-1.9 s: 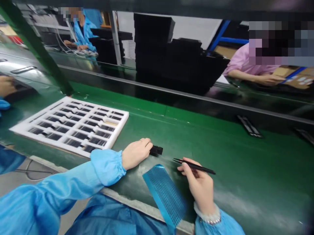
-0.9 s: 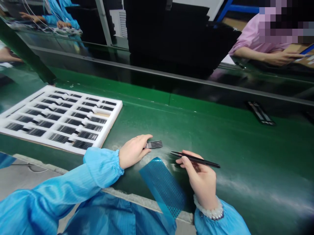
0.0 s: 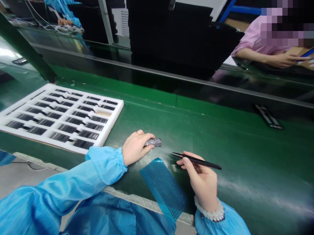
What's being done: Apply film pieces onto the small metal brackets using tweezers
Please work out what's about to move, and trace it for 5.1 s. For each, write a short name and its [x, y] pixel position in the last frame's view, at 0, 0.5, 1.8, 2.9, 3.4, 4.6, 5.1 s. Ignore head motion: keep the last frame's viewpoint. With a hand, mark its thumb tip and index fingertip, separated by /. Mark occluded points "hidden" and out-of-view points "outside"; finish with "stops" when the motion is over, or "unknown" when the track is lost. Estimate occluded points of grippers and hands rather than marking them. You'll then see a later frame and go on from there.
black tweezers: [197, 161] [196, 161] [184, 168] [183, 170] [187, 146] [181, 145] [182, 149]
blue film sheet: [164, 187] [164, 186] [162, 187] [157, 188] stops
left hand: [153, 145]/[154, 139] [159, 168]/[160, 157] [157, 163]/[157, 168] [156, 165]/[153, 170] [163, 165]/[162, 152] [155, 147]/[155, 142] [155, 147]/[155, 142]
right hand: [184, 157]/[182, 154] [182, 158]/[180, 154] [171, 169]/[168, 163] [170, 170]/[167, 165] [177, 144]/[175, 143] [170, 143]/[170, 143] [170, 147]/[169, 144]

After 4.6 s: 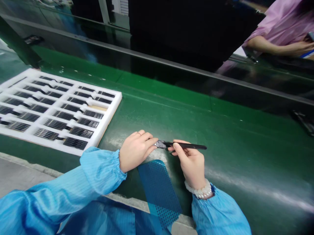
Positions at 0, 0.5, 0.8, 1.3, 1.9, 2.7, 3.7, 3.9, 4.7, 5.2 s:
black tweezers: [185, 145] [186, 150] [185, 149] [178, 146] [208, 159] [199, 174] [192, 174] [192, 174] [191, 173] [192, 169]
small metal bracket: hidden hidden hidden [159, 145] [151, 136] stops
left hand: [157, 146]/[157, 140] [156, 146]/[157, 140] [157, 146]/[157, 141] [159, 149]/[158, 144] [159, 149]/[159, 144] [164, 172]/[164, 165] [164, 170]/[160, 170] stops
right hand: [174, 143]/[172, 142] [174, 147]/[172, 143] [173, 147]/[170, 145] [166, 150]/[171, 137] [194, 155]/[190, 146] [178, 172]/[177, 167] [174, 172]/[172, 167] [174, 173]/[172, 168] [174, 171]/[171, 167] [177, 169]/[174, 166]

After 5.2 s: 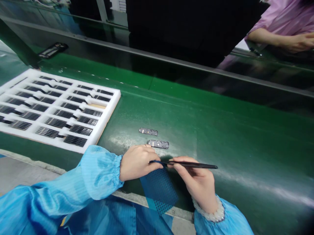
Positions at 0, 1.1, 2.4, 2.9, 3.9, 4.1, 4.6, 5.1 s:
black tweezers: [190, 164] [189, 142] [188, 149] [189, 148] [185, 147] [178, 147] [176, 147] [215, 157]
small metal bracket: hidden hidden hidden hidden hidden [160, 144] [151, 130] [149, 130]
left hand: [162, 165]/[158, 164] [155, 146]/[159, 141] [156, 145]/[159, 141] [156, 145]/[158, 141] [157, 144]/[160, 138] [158, 144]/[161, 138] [148, 132]/[151, 122] [160, 154]/[158, 147]
right hand: [175, 164]/[173, 162] [176, 140]/[176, 140] [175, 147]/[173, 145] [175, 146]/[174, 144] [175, 148]/[179, 138] [167, 149]/[172, 141] [166, 151]/[171, 141] [200, 152]/[196, 143]

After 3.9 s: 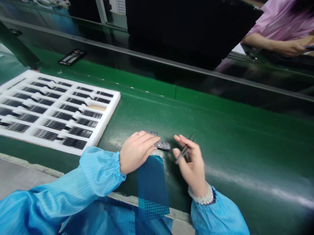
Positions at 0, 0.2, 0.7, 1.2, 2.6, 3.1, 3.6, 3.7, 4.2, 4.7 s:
black tweezers: [185, 149] [178, 149] [176, 148] [214, 159] [188, 166] [187, 166] [187, 165] [189, 163] [194, 154] [191, 151]
blue film sheet: [153, 187] [153, 187] [153, 187] [153, 187] [157, 187] [154, 188] [154, 188] [155, 187] [163, 193] [163, 193]
small metal bracket: hidden [160, 145] [151, 132] [149, 132] stops
left hand: [157, 146]/[160, 140] [158, 146]/[161, 140] [148, 133]/[151, 124] [160, 156]/[158, 149] [160, 161]/[158, 163] [160, 162]/[156, 163] [160, 162]/[155, 162] [160, 162]/[155, 162] [160, 152]/[162, 144] [159, 148]/[162, 144]
right hand: [175, 150]/[178, 139] [167, 150]/[172, 143] [166, 152]/[171, 143] [200, 153]/[195, 144] [171, 166]/[169, 161] [170, 166]/[168, 162] [171, 165]/[168, 162] [172, 163]/[171, 160] [182, 152]/[181, 149] [179, 149]/[179, 147]

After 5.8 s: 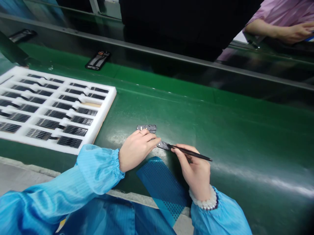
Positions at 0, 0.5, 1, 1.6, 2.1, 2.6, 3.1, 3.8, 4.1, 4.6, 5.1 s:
black tweezers: [190, 153] [191, 154] [190, 156] [179, 149] [208, 156] [195, 163] [189, 164] [196, 150] [191, 146] [190, 146] [190, 150]
small metal bracket: hidden hidden [162, 144] [153, 128] [147, 127] stops
left hand: [157, 145]/[160, 140] [157, 145]/[160, 140] [156, 146]/[157, 141] [149, 132]/[150, 127] [162, 167]/[156, 151] [158, 161]/[160, 161] [157, 160]/[157, 165] [160, 161]/[159, 153] [156, 148]/[159, 143] stops
right hand: [177, 150]/[174, 147] [177, 150]/[174, 147] [182, 151]/[178, 142] [166, 152]/[170, 143] [197, 153]/[189, 146] [177, 163]/[174, 156] [173, 164]/[168, 160] [183, 148]/[181, 145] [178, 145]/[177, 143] [178, 145]/[177, 143] [177, 150]/[175, 146]

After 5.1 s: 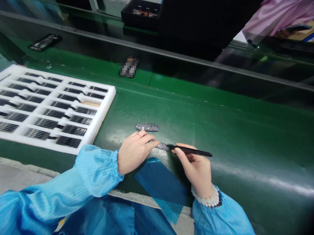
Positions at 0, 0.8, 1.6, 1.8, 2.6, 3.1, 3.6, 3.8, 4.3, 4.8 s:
black tweezers: [190, 150] [204, 156] [191, 154] [206, 154] [193, 161] [189, 160] [186, 158] [190, 158] [190, 166] [192, 160]
blue film sheet: [161, 187] [161, 187] [161, 187] [161, 187] [161, 175] [158, 179] [157, 183] [156, 183] [157, 184] [158, 179]
small metal bracket: hidden [163, 144] [148, 128] stops
left hand: [154, 146]/[159, 143] [156, 145]/[159, 141] [149, 132]/[150, 131] [160, 170]/[159, 155] [157, 156]/[163, 153] [157, 154]/[163, 150] [159, 164]/[162, 156] [158, 161]/[159, 158] [159, 162]/[155, 163] [158, 166]/[162, 146]
right hand: [177, 150]/[175, 146] [187, 150]/[187, 141] [182, 150]/[181, 142] [195, 150]/[189, 144] [175, 161]/[172, 155] [174, 160]/[171, 155] [172, 160]/[168, 156] [175, 160]/[172, 155] [173, 166]/[169, 163] [177, 161]/[174, 158]

